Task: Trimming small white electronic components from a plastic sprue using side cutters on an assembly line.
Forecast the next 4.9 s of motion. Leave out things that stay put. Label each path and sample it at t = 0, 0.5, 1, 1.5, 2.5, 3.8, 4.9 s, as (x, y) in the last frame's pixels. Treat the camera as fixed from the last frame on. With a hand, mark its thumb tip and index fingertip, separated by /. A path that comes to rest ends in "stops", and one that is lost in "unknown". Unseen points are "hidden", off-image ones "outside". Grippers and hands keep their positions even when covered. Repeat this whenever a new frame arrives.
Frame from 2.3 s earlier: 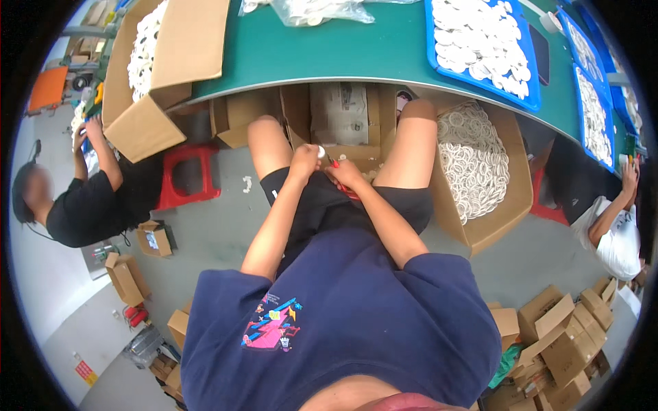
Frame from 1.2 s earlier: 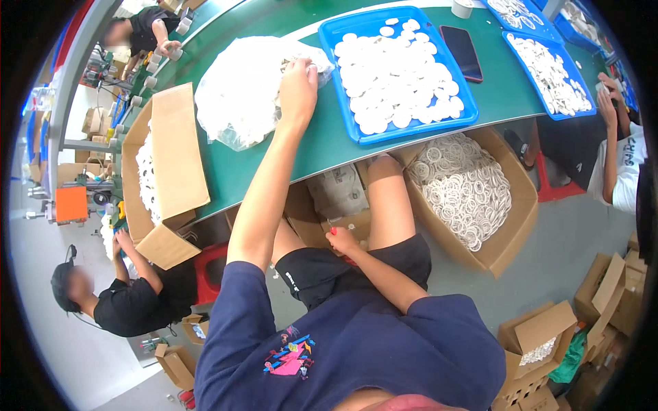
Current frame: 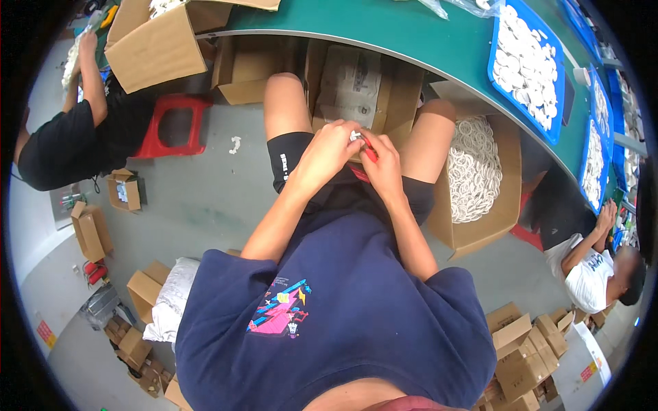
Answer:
red-handled side cutters: (369, 152) (366, 156) (349, 153) (339, 145) (338, 145) (353, 149) (357, 156)
small white disc component: (355, 136) (351, 141) (339, 142) hidden hidden hidden hidden
small white disc component: hidden hidden hidden hidden hidden (402, 64) (341, 146)
left hand: (362, 142)/(361, 128) (358, 147)/(355, 139) (347, 143)/(337, 142) (342, 127)/(324, 129) (495, 45)/(486, 20) (415, 75)/(412, 62) (350, 151)/(349, 142)
right hand: (367, 150)/(367, 131) (362, 154)/(361, 138) (342, 155)/(347, 156) (325, 146)/(334, 156) (335, 147)/(337, 155) (348, 143)/(346, 150) (354, 158)/(355, 147)

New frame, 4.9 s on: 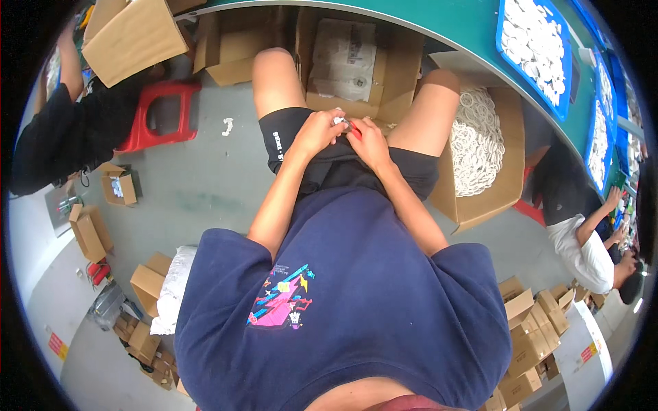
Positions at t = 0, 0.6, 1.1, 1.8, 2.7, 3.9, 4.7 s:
red-handled side cutters: (355, 130) (353, 132) (339, 124) hidden (327, 119) (372, 98) (365, 102)
small white disc component: (338, 121) (338, 122) (329, 110) (354, 107) hidden hidden hidden
left hand: (348, 125)/(347, 116) (345, 128)/(343, 120) (338, 118)/(325, 117) (362, 113)/(346, 106) outside (343, 62)/(353, 69) (336, 70)/(350, 77)
right hand: (352, 133)/(352, 122) (350, 135)/(354, 129) (329, 129)/(338, 139) (321, 122)/(322, 128) (323, 122)/(327, 123) (364, 106)/(369, 82) (361, 110)/(362, 87)

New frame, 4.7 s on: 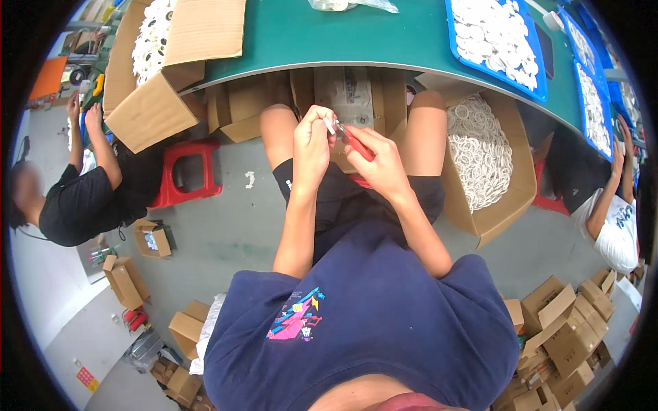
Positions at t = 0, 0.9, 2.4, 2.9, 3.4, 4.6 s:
red-handled side cutters: (355, 142) (340, 165) (352, 159) (355, 159) (363, 154) (373, 137)
small white disc component: (330, 125) (357, 141) hidden hidden hidden hidden
small white disc component: hidden hidden hidden hidden (402, 12) (350, 120)
left hand: (324, 119)/(335, 123) (360, 140)/(360, 135) outside outside/(422, 6) (403, 17)/(404, 9) (344, 111)/(355, 117)
right hand: (352, 150)/(350, 128) (333, 167)/(339, 175) (344, 159)/(346, 168) (350, 155)/(349, 164) (357, 148)/(353, 152) (371, 148)/(369, 121)

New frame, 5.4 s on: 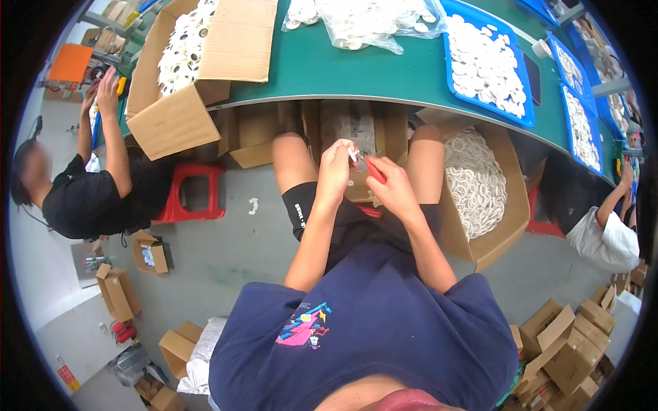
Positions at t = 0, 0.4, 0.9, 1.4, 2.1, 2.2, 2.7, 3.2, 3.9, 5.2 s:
red-handled side cutters: (373, 170) (352, 185) (357, 191) (351, 187) (371, 181) (371, 180) (364, 182) (366, 184) (350, 186) (342, 187)
small white disc component: (353, 154) (339, 170) (429, 109) hidden hidden hidden hidden hidden hidden hidden
small white disc component: hidden hidden hidden hidden (365, 118) (351, 148) (348, 166) (349, 168) (342, 173) hidden
left hand: (347, 146)/(357, 152) (337, 166)/(342, 168) (430, 113)/(424, 104) (419, 39)/(424, 28) (362, 115)/(372, 115) (348, 142)/(357, 144) (347, 159)/(352, 162) (347, 161)/(354, 164) (343, 171)/(344, 173) (405, 36)/(410, 24)
right hand: (373, 177)/(370, 161) (341, 185)/(344, 194) (349, 188)/(352, 199) (344, 189)/(346, 198) (363, 183)/(360, 179) (365, 183)/(364, 169) (361, 190)/(359, 166) (363, 188)/(359, 168) (339, 189)/(339, 197) (335, 192)/(342, 200)

